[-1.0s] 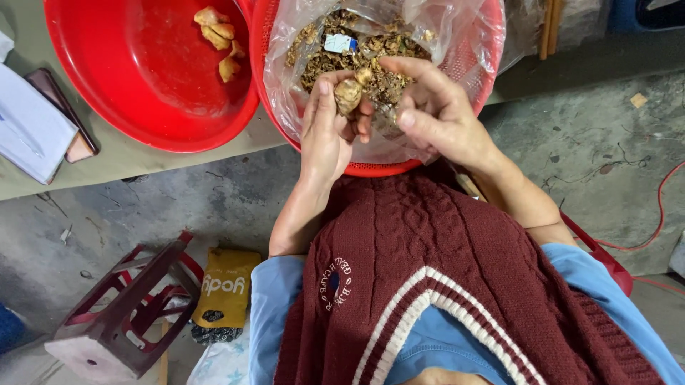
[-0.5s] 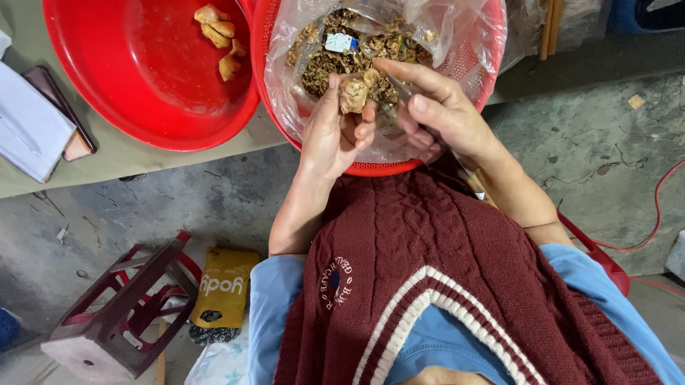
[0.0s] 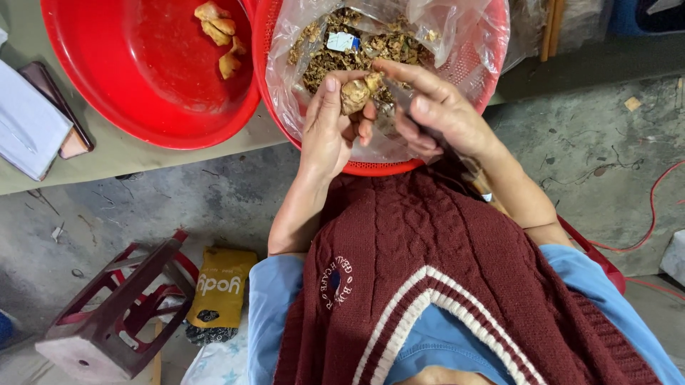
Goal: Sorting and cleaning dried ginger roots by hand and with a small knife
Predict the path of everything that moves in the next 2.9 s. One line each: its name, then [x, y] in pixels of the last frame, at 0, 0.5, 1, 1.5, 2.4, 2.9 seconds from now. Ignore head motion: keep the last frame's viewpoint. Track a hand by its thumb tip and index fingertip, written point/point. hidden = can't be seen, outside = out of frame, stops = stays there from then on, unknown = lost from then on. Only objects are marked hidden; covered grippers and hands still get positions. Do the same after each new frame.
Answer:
small ginger root piece: [358, 93] [366, 93] [364, 95] [360, 97] [359, 83] [361, 78]
left hand: [332, 83]/[362, 78] [347, 89]/[366, 76] [355, 94]/[361, 75] [369, 104]/[362, 83] [358, 100]/[356, 68] [356, 91]/[354, 69]
right hand: [412, 105]/[379, 65] [402, 114]/[379, 58] [400, 113]/[380, 59] [406, 106]/[379, 58] [399, 119]/[372, 72] [404, 111]/[375, 68]

